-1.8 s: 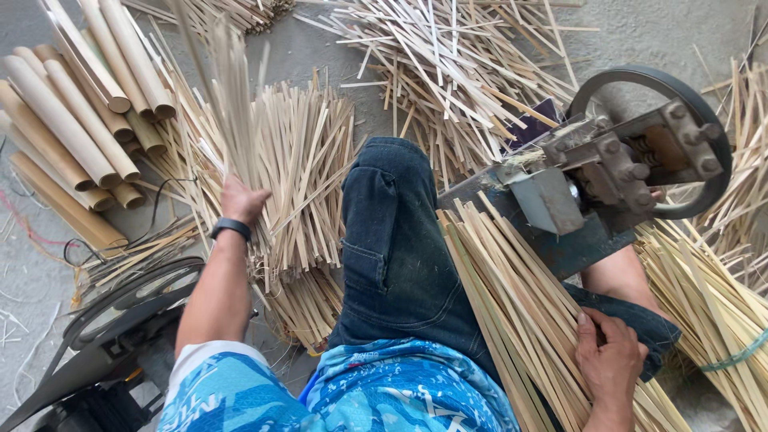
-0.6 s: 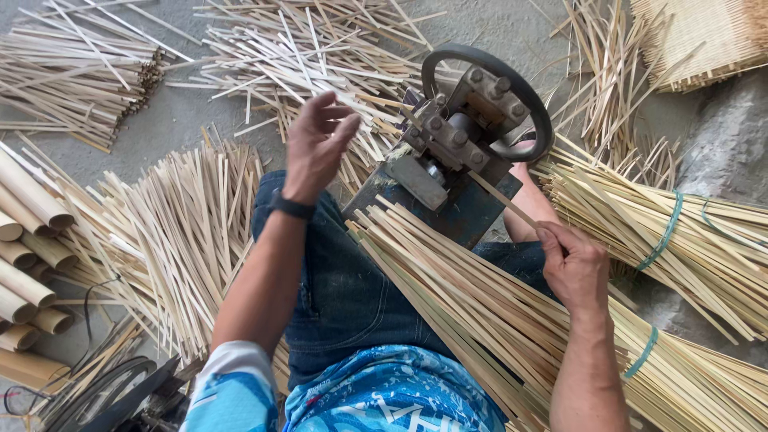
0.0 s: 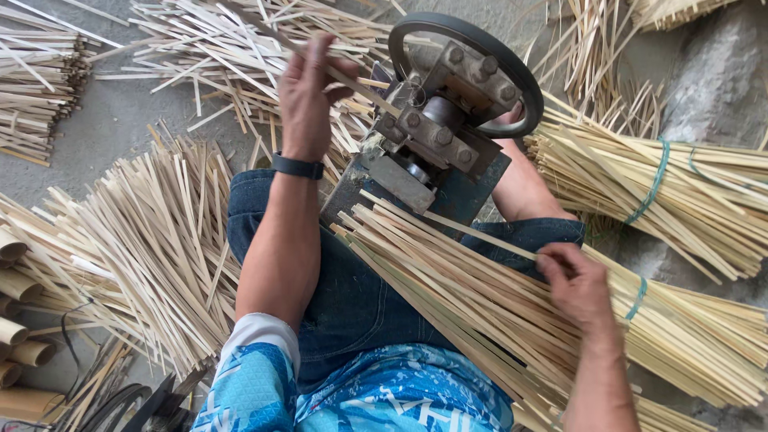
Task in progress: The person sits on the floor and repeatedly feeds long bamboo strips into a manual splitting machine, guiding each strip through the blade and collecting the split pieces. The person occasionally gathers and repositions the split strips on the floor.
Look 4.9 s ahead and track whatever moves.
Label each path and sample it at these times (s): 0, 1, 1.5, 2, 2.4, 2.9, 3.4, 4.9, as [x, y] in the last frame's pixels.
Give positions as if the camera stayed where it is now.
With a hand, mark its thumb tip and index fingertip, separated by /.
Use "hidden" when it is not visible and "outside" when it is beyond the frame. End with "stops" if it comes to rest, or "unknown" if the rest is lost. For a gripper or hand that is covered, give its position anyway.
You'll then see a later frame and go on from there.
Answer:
bunch of split bamboo strips: hidden [286, 38] [253, 44] [293, 50] [248, 41] [299, 57] [255, 43] [291, 49]
bamboo strip: [522, 252] [296, 44] hidden hidden hidden hidden hidden hidden
bamboo strip: hidden [536, 264] [543, 227] [311, 49] hidden hidden hidden hidden
bamboo strip: hidden hidden hidden [511, 263] [553, 234] [341, 76] hidden hidden
left hand: [316, 47]/[333, 42] [293, 37]/[321, 43] [256, 34]/[289, 31] [300, 37]/[327, 46] [235, 36]/[271, 32] [317, 38]/[336, 56] [254, 30]/[291, 40] [299, 40]/[322, 49]
right hand: [540, 259]/[540, 251] [536, 272]/[541, 267] [549, 237]/[556, 231] [509, 263]/[507, 260] [575, 244]/[574, 246] [485, 269]/[492, 255] [511, 270]/[514, 265] [502, 262]/[509, 255]

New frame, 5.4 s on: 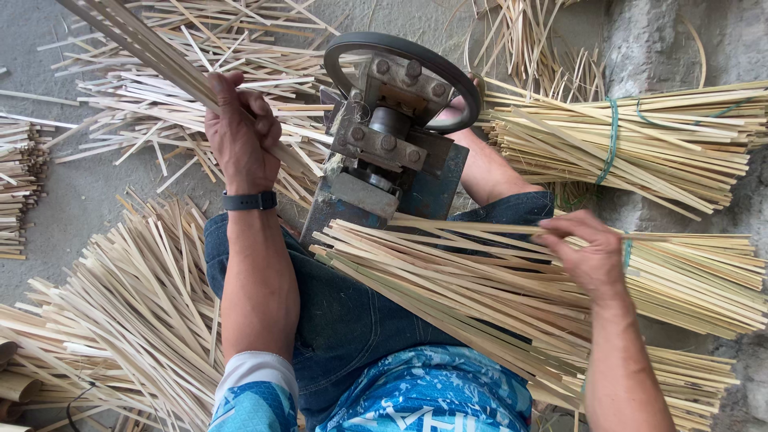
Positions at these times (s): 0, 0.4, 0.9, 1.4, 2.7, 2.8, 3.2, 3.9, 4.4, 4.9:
bunch of split bamboo strips: [202, 89] [227, 87] [224, 86] [185, 77] [226, 90] [237, 89] [246, 88] [219, 92] [245, 97] [197, 93]
bamboo strip: [522, 229] [507, 197] [228, 73] hidden hidden hidden hidden hidden hidden hidden
bamboo strip: hidden hidden [514, 240] [491, 191] hidden hidden hidden hidden hidden hidden
bamboo strip: hidden hidden hidden hidden [536, 205] [513, 198] [282, 102] hidden hidden hidden
bamboo strip: hidden hidden hidden hidden hidden hidden [488, 246] [530, 201] [286, 102] hidden
left hand: [214, 83]/[241, 81] [271, 85]/[274, 82] [243, 78]/[262, 82] [217, 82]/[239, 77] [262, 84]/[264, 83] [278, 88]/[276, 85] [270, 79]/[285, 96] [249, 82]/[255, 72] [263, 77]/[281, 86] [210, 84]/[236, 81]
right hand: [540, 235]/[543, 229] [505, 215]/[511, 202] [522, 248]/[521, 243] [500, 206]/[501, 193] [547, 210]/[548, 208] [521, 203]/[522, 196] [487, 246]/[490, 237] [545, 213]/[546, 208] [493, 251]/[493, 242] [504, 251]/[501, 243]

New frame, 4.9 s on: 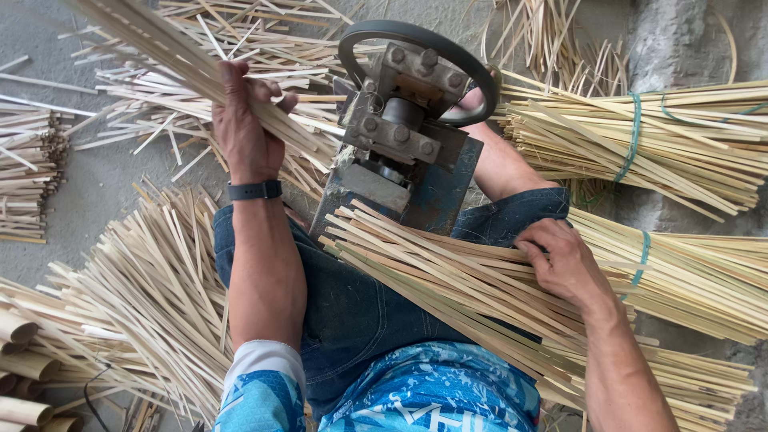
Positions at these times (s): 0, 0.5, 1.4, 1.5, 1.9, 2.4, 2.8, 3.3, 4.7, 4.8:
bunch of split bamboo strips: [210, 82] [216, 77] [247, 82] [252, 83] [254, 84] [182, 89] [226, 79] [255, 82] [250, 78] [249, 80]
bamboo strip: hidden [514, 244] [529, 197] [494, 183] [252, 67] hidden hidden hidden hidden hidden
bamboo strip: hidden hidden hidden hidden hidden [542, 238] [536, 203] [250, 68] hidden hidden
bamboo strip: hidden hidden hidden hidden hidden hidden hidden [502, 246] [290, 91] [236, 60]
left hand: [223, 72]/[249, 70] [222, 70]/[247, 70] [283, 75]/[281, 66] [286, 77]/[285, 67] [271, 68]/[288, 81] [190, 79]/[220, 82] [252, 69]/[260, 76] [268, 67]/[285, 76] [272, 69]/[287, 85] [272, 68]/[290, 85]
right hand: [516, 248]/[513, 240] [510, 256]/[519, 250] [529, 196]/[532, 190] [508, 198]/[513, 188] [511, 237]/[508, 232] [538, 243]/[538, 235] [545, 208]/[547, 207] [499, 250]/[502, 242] [519, 242]/[522, 234] [528, 239]/[528, 236]

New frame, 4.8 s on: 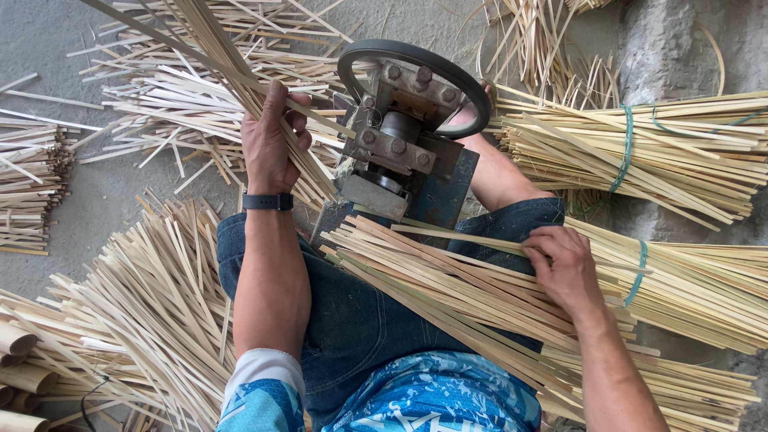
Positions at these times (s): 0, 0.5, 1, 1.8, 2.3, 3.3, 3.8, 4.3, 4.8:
bunch of split bamboo strips: [252, 96] [194, 98] [133, 83] [255, 94] [201, 103] [226, 98] [242, 95] [263, 100] [222, 99]
bamboo strip: [522, 246] [530, 249] [566, 220] [267, 88] hidden hidden hidden hidden hidden
bamboo strip: hidden hidden hidden [503, 243] [570, 218] [238, 92] hidden hidden hidden
bamboo strip: hidden hidden hidden hidden hidden [527, 252] [526, 204] [260, 84] hidden
bamboo strip: hidden hidden hidden hidden hidden hidden hidden [495, 261] [547, 215]
left hand: [274, 84]/[292, 100] [204, 87]/[228, 95] [176, 83]/[185, 102] [266, 84]/[285, 92] [212, 90]/[234, 94] [241, 84]/[256, 89] [274, 90]/[278, 85] [285, 89]/[293, 93] [241, 85]/[254, 95]
right hand: [525, 248]/[525, 245] [535, 256]/[537, 240] [591, 236]/[591, 234] [516, 253]/[516, 247] [584, 227]/[589, 223] [534, 255]/[530, 252] [536, 210]/[537, 207] [488, 266]/[489, 262] [554, 219]/[549, 214]

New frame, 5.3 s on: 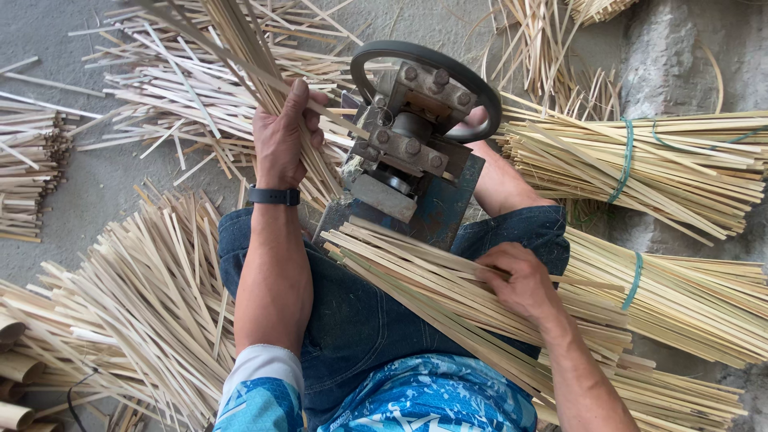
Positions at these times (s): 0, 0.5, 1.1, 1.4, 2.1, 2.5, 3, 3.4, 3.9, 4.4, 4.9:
bunch of split bamboo strips: [271, 91] [239, 98] [294, 95] [288, 95] [206, 95] [274, 95] [223, 87] [253, 92] [275, 91] [228, 85] [268, 93]
bamboo strip: [492, 272] [561, 228] [293, 88] [287, 86] hidden hidden hidden hidden hidden hidden hidden
bamboo strip: hidden hidden [503, 267] [514, 256] [520, 215] [292, 94] hidden hidden hidden hidden hidden
bamboo strip: hidden hidden hidden hidden hidden [503, 272] [539, 255] [553, 221] [301, 103] hidden hidden
bamboo strip: hidden hidden hidden hidden hidden hidden hidden [523, 255] [518, 252] [550, 222] [298, 102]
left hand: [299, 83]/[306, 88] [251, 80]/[264, 93] [321, 87]/[326, 88] [307, 82]/[320, 92] [213, 76]/[227, 84] [299, 81]/[303, 84] [243, 75]/[258, 90] [287, 84]/[280, 74] [310, 89]/[307, 84] [251, 76]/[263, 88] [296, 80]/[297, 79]
right hand: [474, 275]/[476, 264] [569, 235]/[568, 232] [502, 270]/[502, 259] [526, 264]/[523, 258] [526, 224]/[526, 209] [490, 279]/[493, 265] [540, 264]/[541, 258] [549, 227]/[555, 219] [503, 264]/[515, 248] [545, 224]/[545, 218] [469, 272]/[470, 267]

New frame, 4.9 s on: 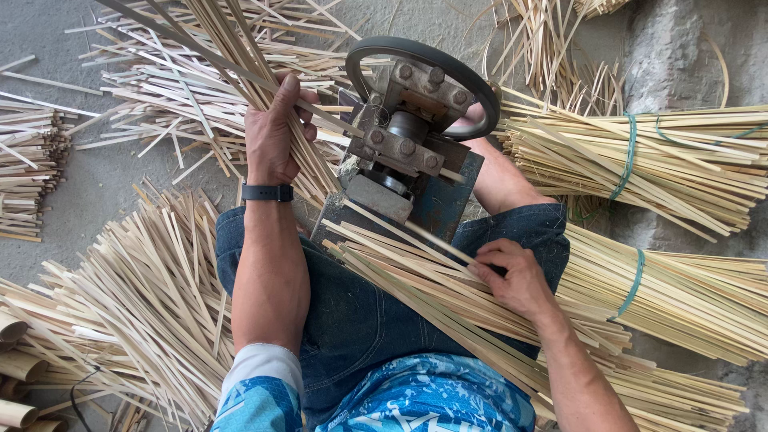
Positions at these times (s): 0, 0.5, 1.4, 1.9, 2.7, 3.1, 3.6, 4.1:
bunch of split bamboo strips: [264, 91] [208, 89] [237, 89] [259, 93] [276, 96] [260, 95] [227, 92] [240, 92]
loose bundle of unsplit bamboo strips: [470, 306] [470, 306] [470, 306] [470, 306] [476, 281] [480, 282] [478, 280] [473, 279]
bamboo strip: [486, 268] [545, 228] [235, 77] hidden hidden hidden hidden hidden
bamboo strip: hidden hidden [548, 258] [524, 209] [282, 87] [278, 90] hidden hidden
left hand: [292, 77]/[294, 76] [214, 70]/[237, 79] [254, 71]/[264, 78] [287, 82]/[284, 75] [306, 83]/[301, 72] [287, 78]/[285, 71] [246, 74]/[249, 67] [267, 78]/[268, 66]
right hand: [469, 270]/[470, 265] [550, 235]/[550, 226] [555, 262]/[553, 257] [524, 229]/[532, 212] [491, 253]/[491, 244] [502, 264]/[500, 260] [508, 267]/[510, 255] [515, 267]/[513, 261]

